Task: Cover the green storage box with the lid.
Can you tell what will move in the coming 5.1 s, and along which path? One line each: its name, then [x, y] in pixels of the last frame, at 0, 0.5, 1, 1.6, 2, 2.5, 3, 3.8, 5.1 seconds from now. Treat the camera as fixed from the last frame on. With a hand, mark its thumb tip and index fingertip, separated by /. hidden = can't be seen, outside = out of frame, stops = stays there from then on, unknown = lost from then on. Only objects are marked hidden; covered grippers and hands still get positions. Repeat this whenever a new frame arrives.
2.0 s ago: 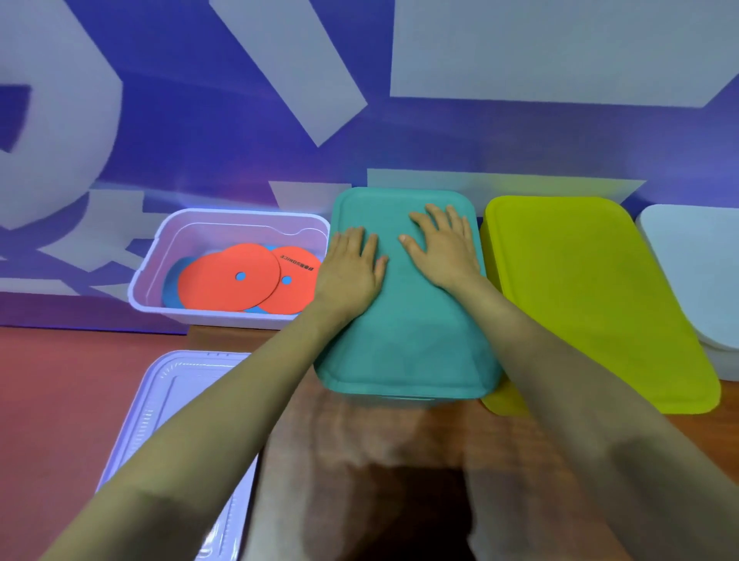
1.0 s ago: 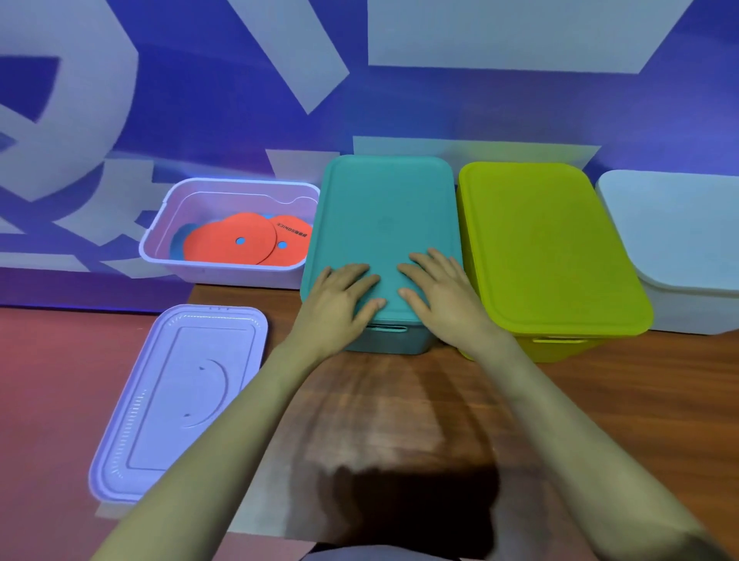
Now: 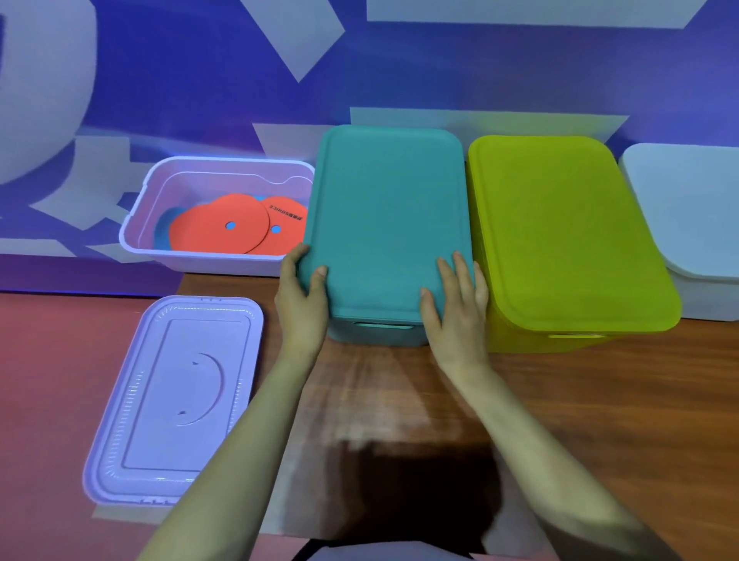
teal green box lid: [389, 220] [388, 221] [390, 222] [397, 221] [394, 220] [391, 216] [466, 212] [510, 223] [512, 222]
black feather shuttlecock: hidden hidden hidden hidden hidden hidden hidden [423, 292] [382, 291]
left hand: [319, 269]/[307, 247] [311, 268]/[303, 250] [368, 283]/[357, 271] [352, 258]/[326, 230] [336, 253]/[304, 224] [309, 242]/[306, 218] [376, 236]/[376, 220] [397, 280]/[401, 268] [383, 281]/[384, 259]
right hand: [428, 287]/[442, 264] [449, 295]/[442, 269] [406, 287]/[421, 274] [407, 262]/[422, 228] [397, 259]/[407, 224] [385, 328]/[364, 264] [467, 322]/[434, 273] [498, 315]/[476, 264] [496, 313]/[477, 265]

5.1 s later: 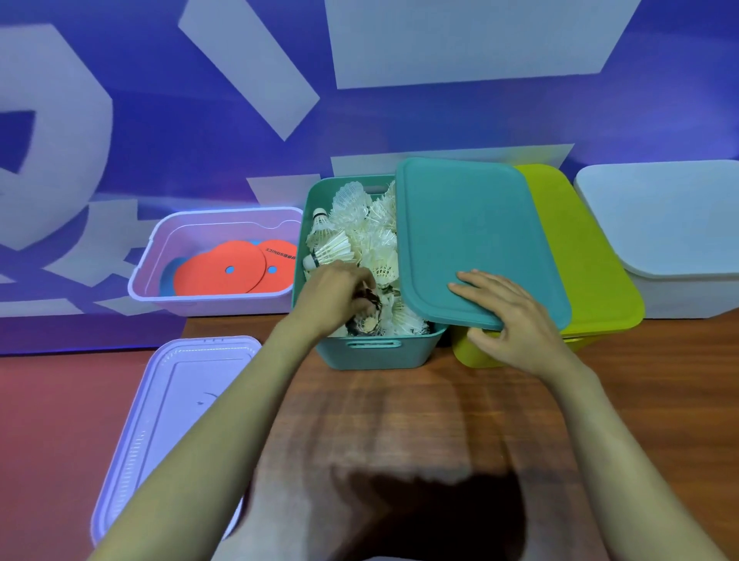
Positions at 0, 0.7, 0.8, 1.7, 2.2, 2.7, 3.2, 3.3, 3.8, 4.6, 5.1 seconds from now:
teal green box lid: [477, 242] [475, 242] [474, 243] [477, 241] [481, 240] [478, 239] [474, 240] [471, 242] [407, 242] [370, 253] [367, 251]
left hand: [371, 306]/[370, 285] [360, 298]/[348, 288] [353, 292]/[347, 292] [394, 264]/[385, 272] [404, 285]/[405, 259] [397, 313]/[416, 298] [409, 314]/[422, 288] [405, 308]/[416, 277] [341, 245]/[338, 226] [305, 281]/[305, 245] [300, 259]/[297, 245]
right hand: [473, 324]/[452, 282] [471, 325]/[452, 284] [472, 323]/[452, 282] [479, 322]/[460, 281] [484, 321]/[467, 277] [478, 321]/[461, 280] [473, 321]/[456, 281] [468, 321]/[451, 281] [395, 322]/[379, 285] [383, 258]/[399, 225] [363, 250]/[387, 218]

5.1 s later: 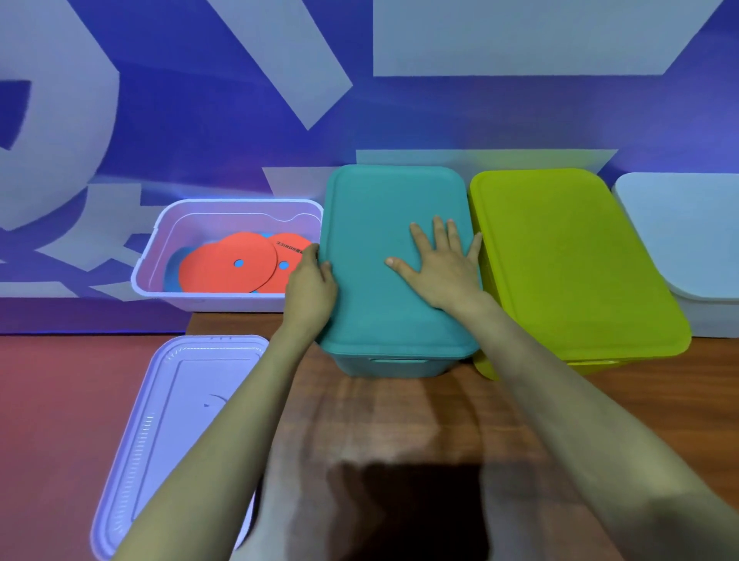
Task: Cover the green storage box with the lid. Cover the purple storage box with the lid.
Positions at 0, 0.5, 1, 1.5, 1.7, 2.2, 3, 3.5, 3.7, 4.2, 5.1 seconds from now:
purple lid with handle: [185, 434] [185, 434] [185, 434] [185, 434] [185, 434] [185, 434] [150, 447] [144, 444] [152, 431] [44, 301] [187, 264]
left hand: [322, 261]/[318, 245] [343, 230]/[332, 206] [356, 230]/[338, 204] [353, 233]/[340, 218] [340, 242]/[331, 224] [159, 340]/[162, 318] [123, 409]/[133, 392] [139, 406]/[168, 375] [144, 390]/[163, 363] [133, 340]/[140, 312] [160, 316]/[172, 309]
right hand: [391, 256]/[415, 221] [401, 214]/[425, 198] [393, 216]/[414, 188] [412, 219]/[418, 203] [399, 224]/[399, 210] [198, 343]/[198, 326] [148, 388]/[159, 386] [151, 386]/[145, 386] [162, 379]/[161, 368] [128, 304]/[104, 285] [215, 218]/[252, 198]

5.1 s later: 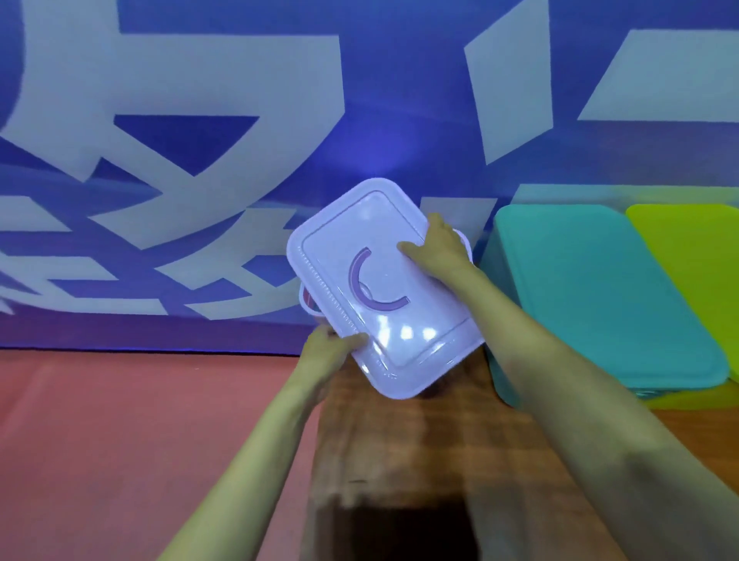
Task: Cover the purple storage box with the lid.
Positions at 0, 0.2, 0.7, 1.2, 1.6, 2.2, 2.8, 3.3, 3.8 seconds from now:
purple lid with handle: [385, 287] [381, 284] [385, 269] [384, 269] [383, 270] [389, 267] [388, 279] stops
left hand: [368, 337]/[363, 330] [366, 336]/[370, 329] [395, 330]/[396, 324] [344, 312]/[346, 329] [319, 291]/[297, 287] [326, 284]/[302, 279] [322, 293]/[305, 294] [327, 276]/[311, 259] [338, 274]/[320, 261]
right hand: [400, 243]/[426, 226] [386, 242]/[399, 218] [368, 231]/[373, 214] [422, 259]/[439, 234] [434, 267]/[467, 250] [442, 263]/[470, 253] [442, 270]/[469, 257] [408, 257]/[424, 234] [413, 266]/[418, 247]

